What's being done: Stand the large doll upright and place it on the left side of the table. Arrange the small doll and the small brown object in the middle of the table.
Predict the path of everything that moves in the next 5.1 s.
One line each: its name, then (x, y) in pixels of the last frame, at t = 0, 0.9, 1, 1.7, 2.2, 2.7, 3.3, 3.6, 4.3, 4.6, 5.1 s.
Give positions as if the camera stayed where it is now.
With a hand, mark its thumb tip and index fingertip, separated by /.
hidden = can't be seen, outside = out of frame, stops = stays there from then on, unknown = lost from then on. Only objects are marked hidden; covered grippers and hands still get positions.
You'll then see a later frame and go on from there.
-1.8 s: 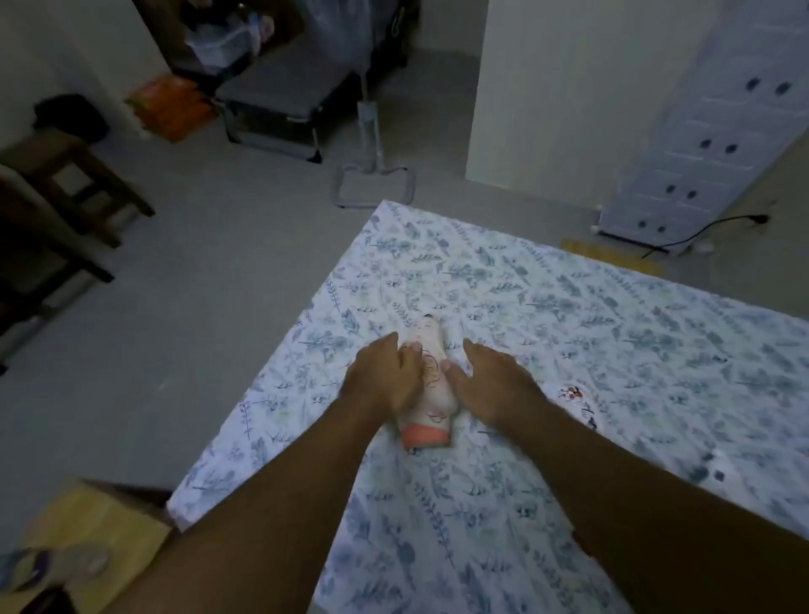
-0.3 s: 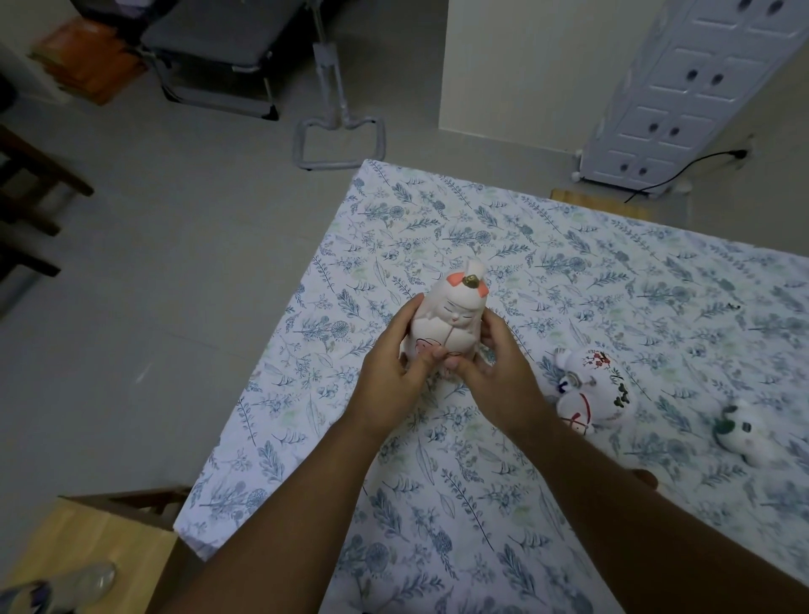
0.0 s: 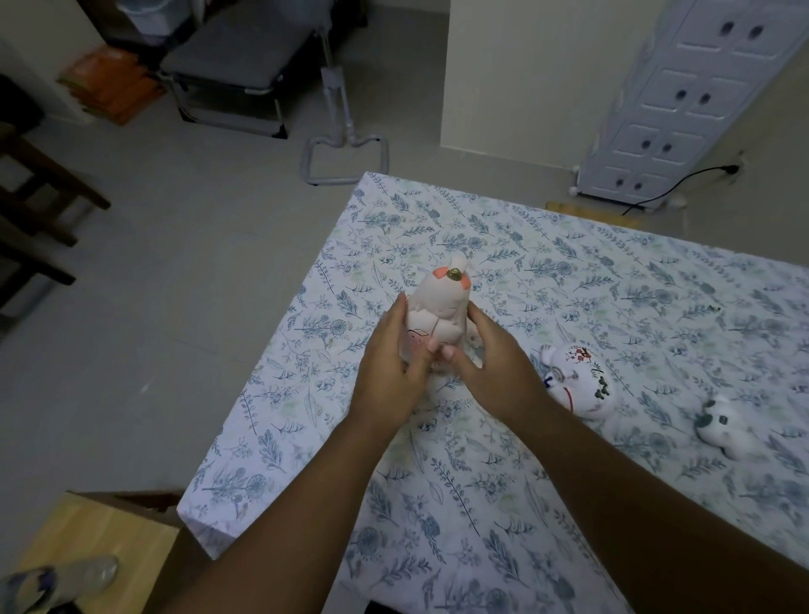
white painted rabbit figurine: (578, 381) (578, 381) (578, 381) (613, 373) (569, 369) (573, 377) (567, 374) stops
tiny white animal figurine: (727, 428) (727, 428) (720, 423) (686, 399) (630, 402) (633, 401) (640, 402) stops
small brown wooden figurine: (619, 481) (619, 481) (619, 481) (619, 481) (619, 481) (619, 481) (636, 470) (641, 487) (746, 425) (730, 428) (727, 428)
small brown wooden figurine: hidden (718, 575) (718, 575) (718, 575) (718, 575) (718, 575) (718, 575) (728, 581) (790, 442) (780, 437) (769, 444)
left hand: (437, 333)/(409, 292) (646, 461)/(601, 417) (632, 426)/(595, 407) (633, 400)/(598, 342) (547, 382)/(565, 347) (556, 383)/(567, 354) (655, 478)/(635, 440) (656, 503)/(648, 485) (749, 443)/(759, 424) (733, 442)/(739, 432) (727, 443)/(738, 434)
right hand: (442, 346)/(448, 304) (722, 475)/(729, 433) (727, 454)/(739, 416) (665, 407)/(680, 368) (634, 419)/(625, 380) (644, 416)/(630, 383) (705, 512)/(709, 486) (731, 613)/(738, 585) (796, 459)/(788, 429) (752, 449)/(771, 419) (756, 455)/(757, 431)

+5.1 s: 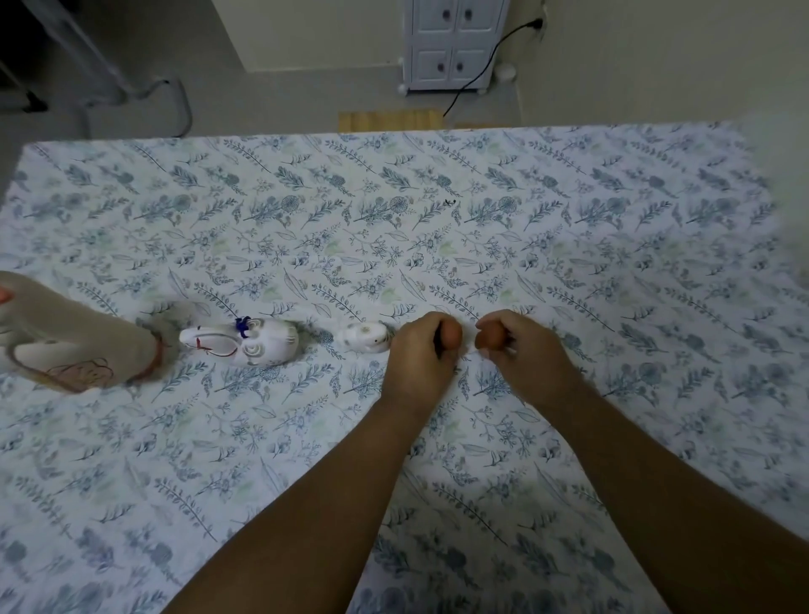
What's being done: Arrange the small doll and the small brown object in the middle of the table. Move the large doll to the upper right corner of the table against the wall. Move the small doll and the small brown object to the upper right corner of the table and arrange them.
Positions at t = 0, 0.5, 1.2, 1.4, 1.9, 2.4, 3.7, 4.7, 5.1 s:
large cream ceramic doll: (69, 339) (69, 339) (69, 339) (65, 333) outside (345, 252) outside (794, 181) (794, 181)
left hand: (452, 349)/(455, 338) (434, 363)/(414, 319) outside outside outside (268, 293)/(270, 186) outside (528, 222)/(510, 195) (287, 346)/(262, 281)
right hand: (483, 350)/(479, 326) (467, 358)/(476, 307) (35, 402)/(63, 312) (10, 373)/(23, 298) outside (321, 344)/(371, 207) (794, 199)/outside (563, 257)/(573, 218) (337, 350)/(343, 290)

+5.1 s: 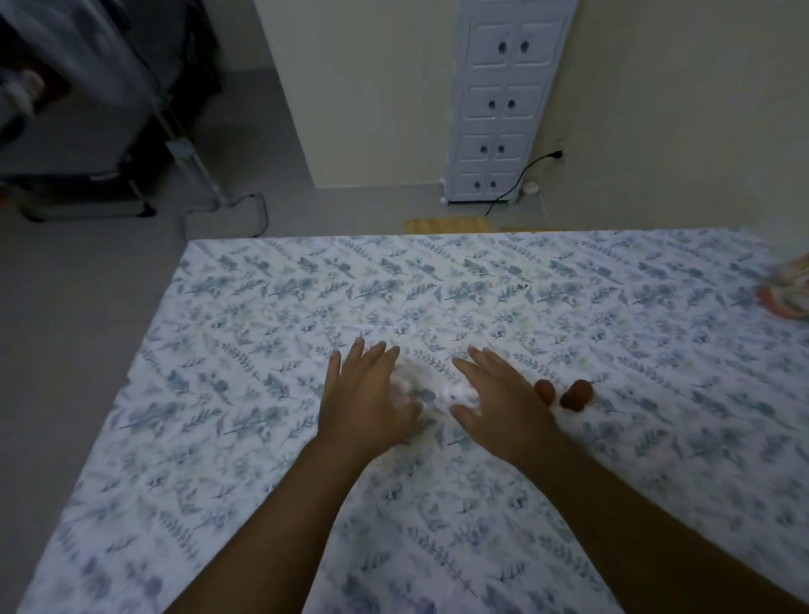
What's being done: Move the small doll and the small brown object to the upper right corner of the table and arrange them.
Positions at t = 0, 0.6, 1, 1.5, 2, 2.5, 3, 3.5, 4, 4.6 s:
white painted rabbit figurine: (407, 384) (432, 361) (653, 316) outside outside outside outside outside stops
tiny white animal figurine: (464, 394) (489, 364) (699, 353) outside outside outside outside stops
small brown wooden figurine: (544, 392) (544, 392) (544, 392) (544, 392) (544, 392) (544, 392) (544, 392) (544, 392) (544, 392) (652, 424)
small brown wooden figurine: (576, 395) (576, 395) (576, 395) (576, 395) (576, 395) (576, 395) (576, 395) (576, 395) (576, 395) (713, 454)
left hand: (420, 393)/(396, 341) (427, 391)/(422, 351) (652, 348)/(636, 299) outside outside outside outside (788, 369)/(753, 328) (560, 411)/(552, 374) (660, 447)/(669, 422)
right hand: (455, 400)/(457, 351) (480, 379)/(477, 338) (685, 364)/(694, 327) outside outside outside (807, 406)/outside (806, 400)/outside (592, 416)/(608, 363) (687, 459)/(705, 430)

